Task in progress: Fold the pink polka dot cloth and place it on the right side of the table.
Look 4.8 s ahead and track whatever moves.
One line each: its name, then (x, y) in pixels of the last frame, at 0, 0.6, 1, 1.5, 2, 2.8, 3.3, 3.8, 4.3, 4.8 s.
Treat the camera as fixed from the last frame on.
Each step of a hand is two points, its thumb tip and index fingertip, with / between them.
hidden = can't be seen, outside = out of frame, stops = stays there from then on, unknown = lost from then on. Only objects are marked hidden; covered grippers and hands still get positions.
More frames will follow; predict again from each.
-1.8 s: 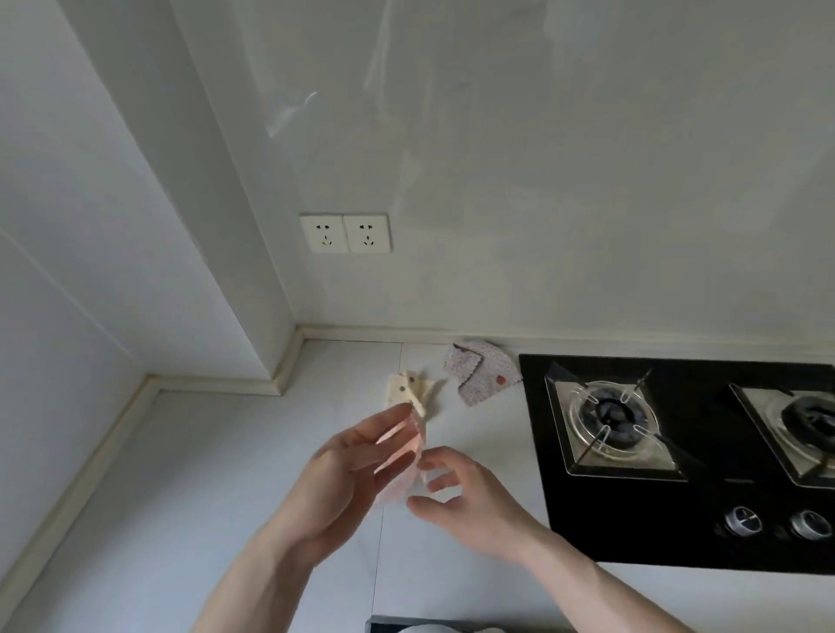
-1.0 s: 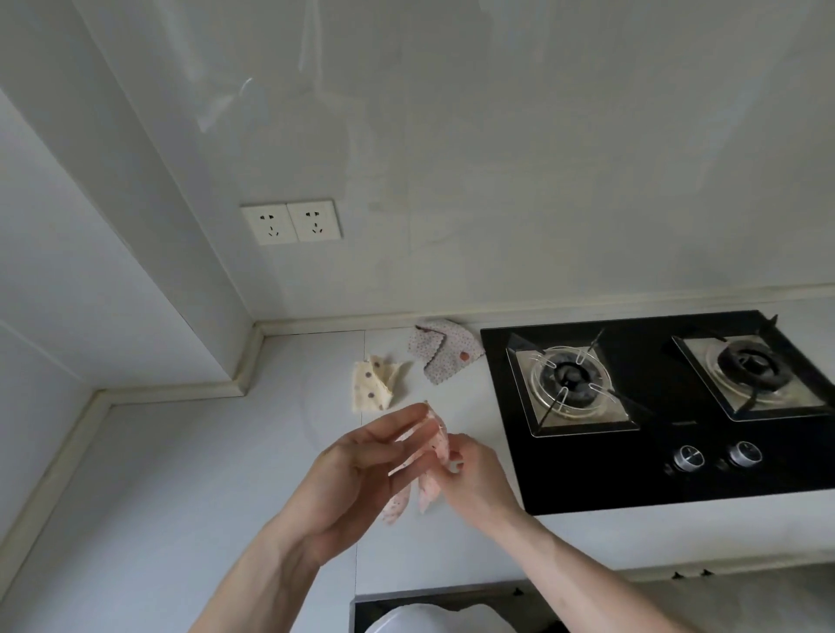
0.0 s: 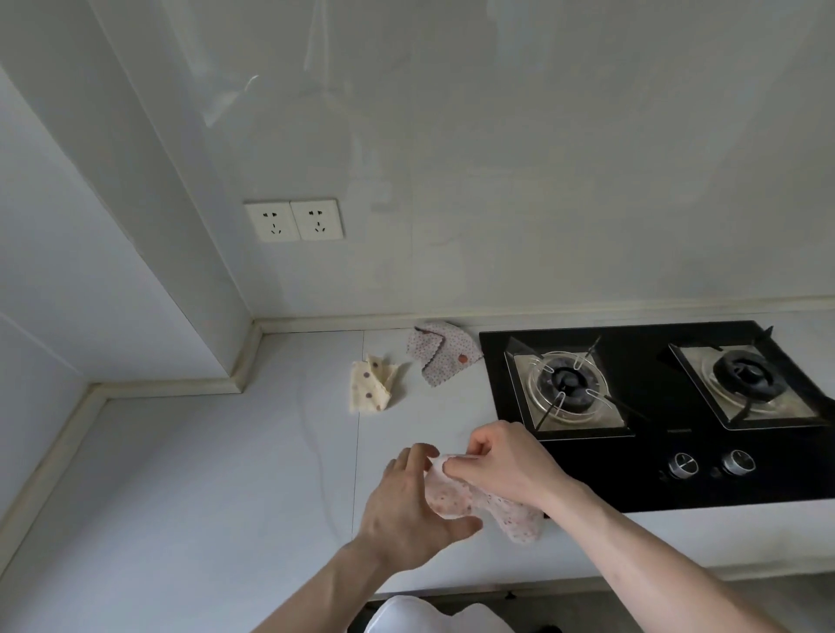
pink polka dot cloth: (472, 500) (430, 480) (429, 443) (437, 526) (434, 515) (434, 514) (438, 513) (404, 515) (425, 523) (428, 530)
left hand: (478, 522)/(440, 458) (378, 433)/(373, 462) (365, 443)/(373, 452) (370, 561)/(375, 564) (366, 498)/(371, 505) (396, 560)/(410, 530) (403, 557)/(422, 532) (357, 558)/(382, 538) (409, 507)/(405, 468) (410, 510)/(420, 505)
right hand: (447, 462)/(479, 470) (491, 463)/(513, 472) (499, 447)/(487, 439) (508, 547)/(497, 546) (492, 488)/(488, 477) (474, 506)/(493, 510) (465, 496)/(476, 496) (394, 524)/(394, 516) (467, 525)/(462, 515) (452, 511)/(454, 484)

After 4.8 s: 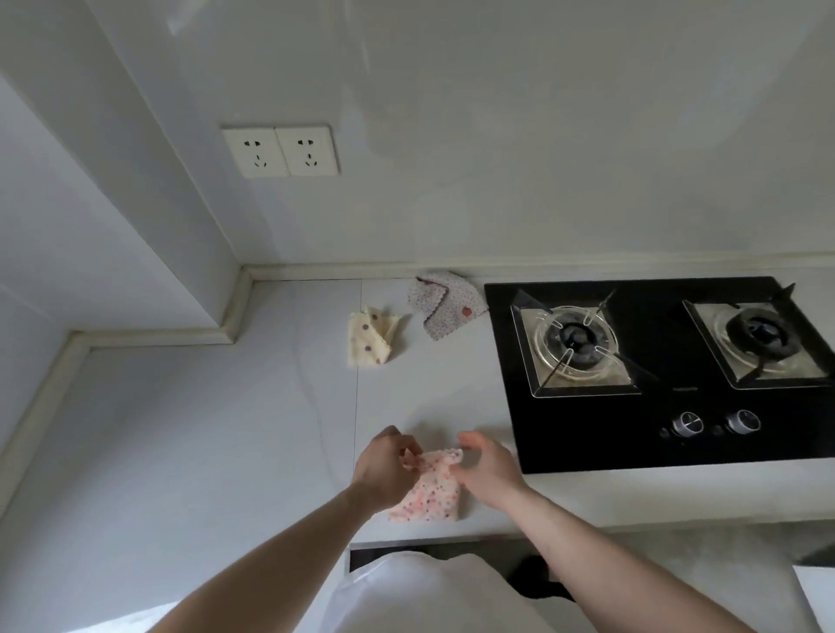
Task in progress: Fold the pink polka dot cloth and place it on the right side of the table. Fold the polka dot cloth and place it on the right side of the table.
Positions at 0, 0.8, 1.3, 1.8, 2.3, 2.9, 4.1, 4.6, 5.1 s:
pink polka dot cloth: (429, 486) (436, 497) (444, 500) (651, 495) outside outside outside outside outside
left hand: (412, 466)/(422, 462) (410, 505)/(417, 501) (412, 492)/(413, 483) (629, 481)/(630, 466) outside outside outside outside outside
right hand: (454, 468)/(456, 440) (464, 507)/(451, 499) (476, 503)/(469, 493) (679, 521)/(673, 490) outside outside outside outside outside

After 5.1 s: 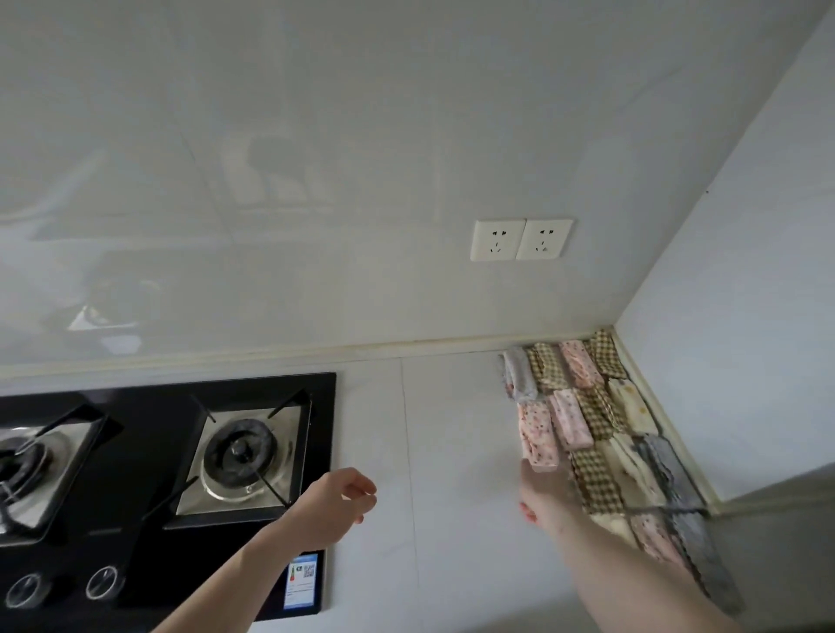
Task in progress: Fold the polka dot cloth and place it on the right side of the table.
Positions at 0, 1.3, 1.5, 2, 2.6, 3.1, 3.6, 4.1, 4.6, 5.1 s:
left hand: (371, 500)/(374, 497) outside outside outside outside outside outside outside outside outside
right hand: (522, 461)/(544, 471) outside outside outside outside outside outside outside outside outside

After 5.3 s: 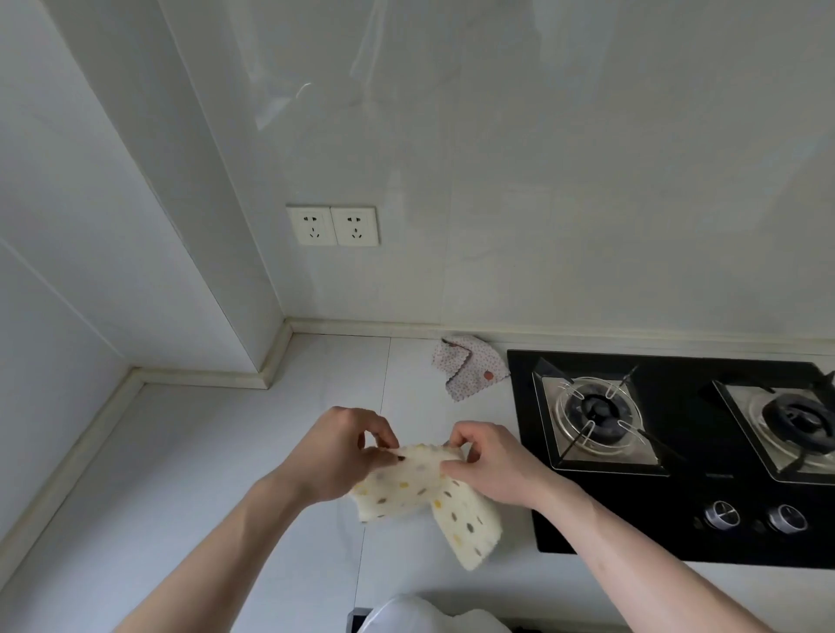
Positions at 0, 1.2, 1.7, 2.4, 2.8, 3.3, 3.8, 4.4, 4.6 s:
cream polka dot cloth: (428, 492) (443, 524) (447, 513) (444, 507) (425, 511) (402, 514) (419, 517) (430, 542) (432, 545)
left hand: (398, 456)/(396, 454) (397, 512)/(407, 510) (407, 496)/(411, 461) (397, 538)/(422, 512) (392, 544)/(417, 513) (366, 561)/(379, 534) (396, 506)/(391, 471) (406, 529)/(420, 515) (403, 527)/(419, 517)
right hand: (443, 464)/(457, 464) (500, 520)/(503, 525) (487, 485)/(499, 464) (488, 491)/(495, 495) (444, 492)/(450, 494) (400, 515)/(399, 508) (458, 526)/(459, 523) (444, 521)/(443, 509) (450, 528)/(447, 526)

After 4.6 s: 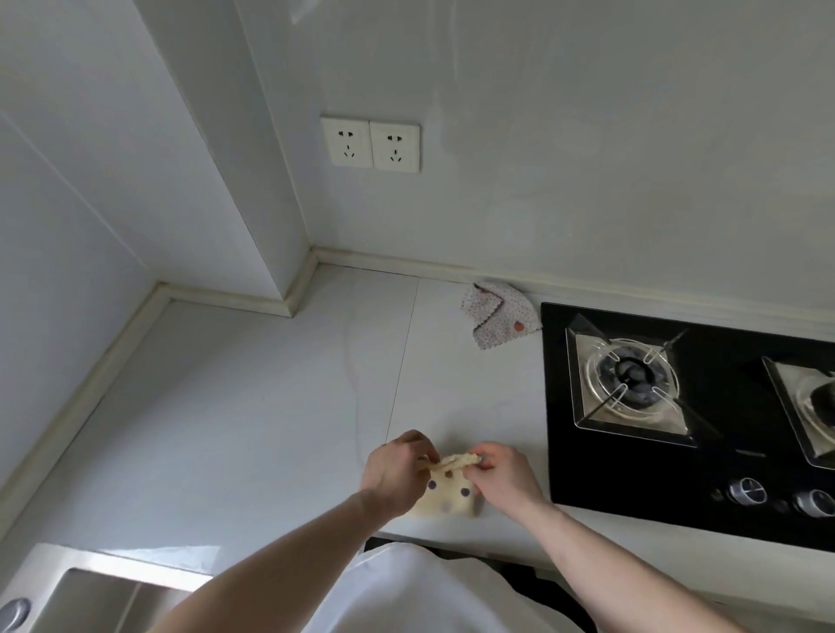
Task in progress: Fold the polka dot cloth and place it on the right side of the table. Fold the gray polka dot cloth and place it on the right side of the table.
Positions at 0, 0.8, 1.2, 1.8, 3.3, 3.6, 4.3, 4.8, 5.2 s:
cream polka dot cloth: (447, 484) (450, 497) (467, 498) (720, 554) outside outside outside outside outside
left hand: (421, 466)/(438, 458) (430, 493)/(429, 459) (443, 491)/(444, 484) (736, 530)/(715, 514) outside outside outside outside outside
right hand: (468, 472)/(465, 469) (476, 529)/(461, 507) (492, 509)/(502, 500) (745, 580)/(737, 573) outside outside outside outside outside

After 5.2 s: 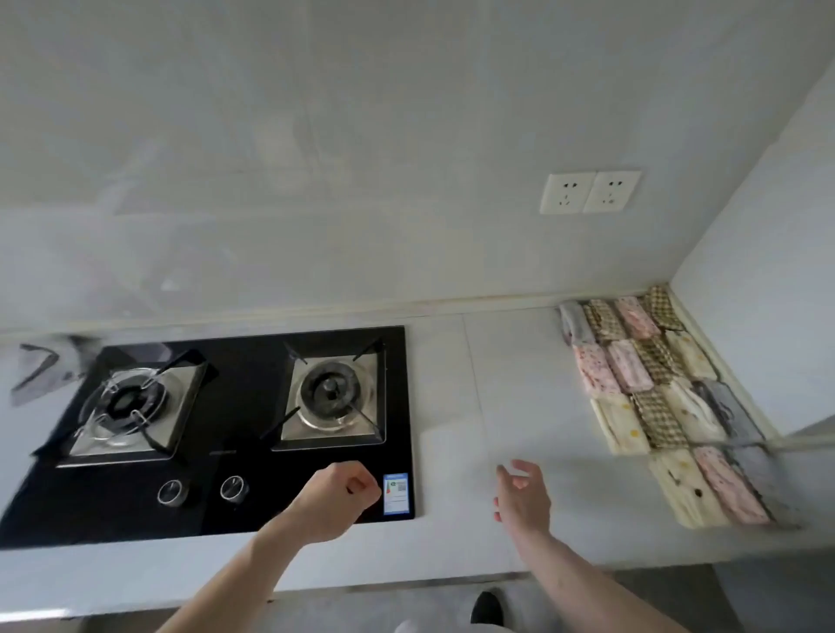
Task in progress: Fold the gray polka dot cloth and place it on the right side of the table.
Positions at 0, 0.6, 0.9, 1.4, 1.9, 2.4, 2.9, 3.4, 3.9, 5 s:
gray polka dot cloth: (50, 365) (50, 365) (50, 365) (50, 365) (50, 365) (44, 367) outside outside outside outside
left hand: (375, 492)/(377, 497) (5, 624)/(11, 598) outside outside outside outside/(4, 394) outside outside outside outside
right hand: (501, 468)/(510, 466) (118, 537)/(120, 513) (13, 534)/(12, 509) outside outside outside outside outside outside outside

